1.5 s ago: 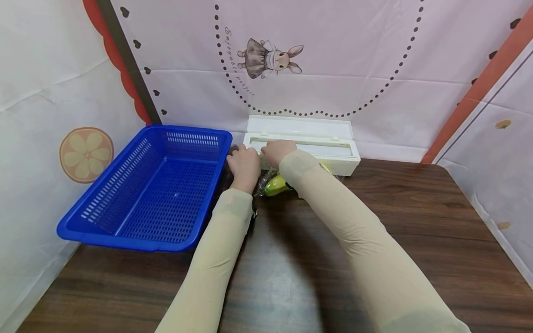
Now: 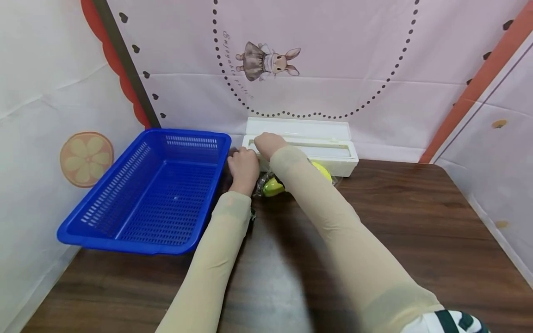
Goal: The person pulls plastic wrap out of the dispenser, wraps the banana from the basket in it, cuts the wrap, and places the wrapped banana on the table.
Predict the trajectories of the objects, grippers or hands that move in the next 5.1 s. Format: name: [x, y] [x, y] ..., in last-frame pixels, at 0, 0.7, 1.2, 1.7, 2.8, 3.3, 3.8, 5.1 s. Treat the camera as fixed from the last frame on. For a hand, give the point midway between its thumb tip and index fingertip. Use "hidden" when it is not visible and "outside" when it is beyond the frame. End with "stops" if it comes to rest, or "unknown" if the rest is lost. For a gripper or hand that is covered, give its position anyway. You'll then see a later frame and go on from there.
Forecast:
right hand: [259, 150] [257, 152] [260, 149] [286, 150] [283, 154] [282, 155] [285, 157] [288, 157]

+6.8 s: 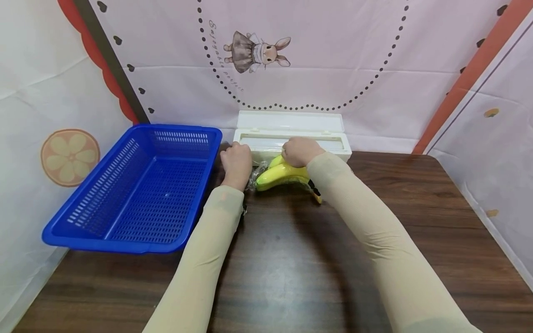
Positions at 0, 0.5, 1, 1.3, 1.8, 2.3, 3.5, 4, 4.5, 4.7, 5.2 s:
small white slide cutter: [284, 150] [285, 150] [287, 150] [288, 151] [290, 151] [292, 151] [298, 151] [300, 151] stops
right hand: [283, 156] [285, 155] [286, 155] [288, 154] [290, 156] [292, 156] [297, 156] [299, 156] stops

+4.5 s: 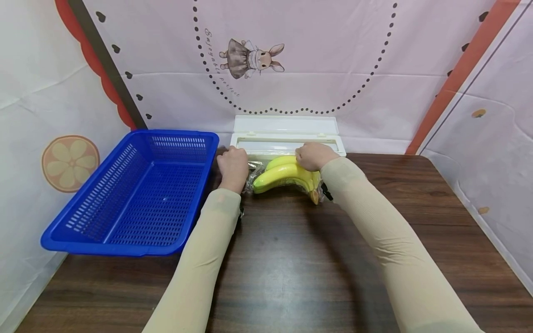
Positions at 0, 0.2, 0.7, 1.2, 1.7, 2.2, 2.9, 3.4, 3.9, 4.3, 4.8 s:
small white slide cutter: [297, 154] [297, 153] [298, 153] [300, 153] [302, 153] [303, 153] [304, 153] [306, 152] [307, 153] stops
right hand: [295, 157] [296, 157] [298, 158] [298, 157] [302, 159] [300, 156] [301, 153] [302, 153] stops

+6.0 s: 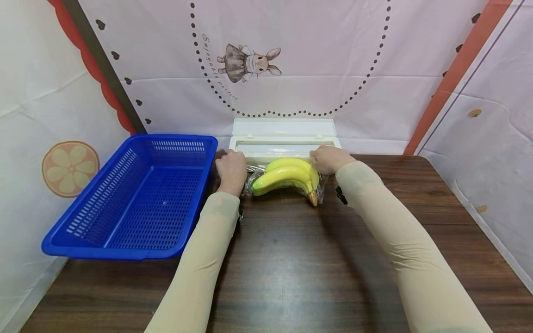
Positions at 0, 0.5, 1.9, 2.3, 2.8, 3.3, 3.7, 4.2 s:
small white slide cutter: [311, 154] [313, 154] [320, 154] [321, 155] [323, 154] stops
right hand: [308, 155] [309, 156] [317, 158] [319, 156] [324, 162] [325, 160] [324, 155] [325, 155]

